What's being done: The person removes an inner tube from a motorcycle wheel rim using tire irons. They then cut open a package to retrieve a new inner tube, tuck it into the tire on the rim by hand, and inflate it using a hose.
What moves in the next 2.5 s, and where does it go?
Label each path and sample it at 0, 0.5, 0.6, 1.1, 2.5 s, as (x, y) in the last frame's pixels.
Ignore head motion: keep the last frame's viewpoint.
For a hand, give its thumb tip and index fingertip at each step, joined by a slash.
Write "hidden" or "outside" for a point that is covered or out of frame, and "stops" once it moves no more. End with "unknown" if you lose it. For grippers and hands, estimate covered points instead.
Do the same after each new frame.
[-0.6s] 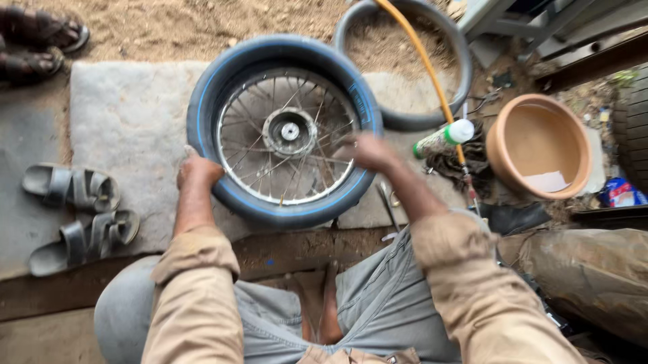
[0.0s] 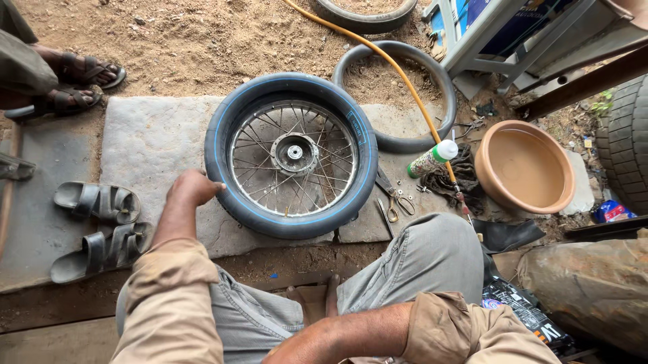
spoked motorcycle wheel with blue-striped tire: (294, 154) (289, 154) (287, 156) (289, 152) (277, 149)
left hand: (225, 186)/(208, 180) (234, 184)/(217, 175) (237, 184)/(219, 174) (261, 178)/(243, 160) (271, 179)/(258, 164)
right hand: outside outside outside (339, 197)/(337, 200) (381, 190)/(375, 184)

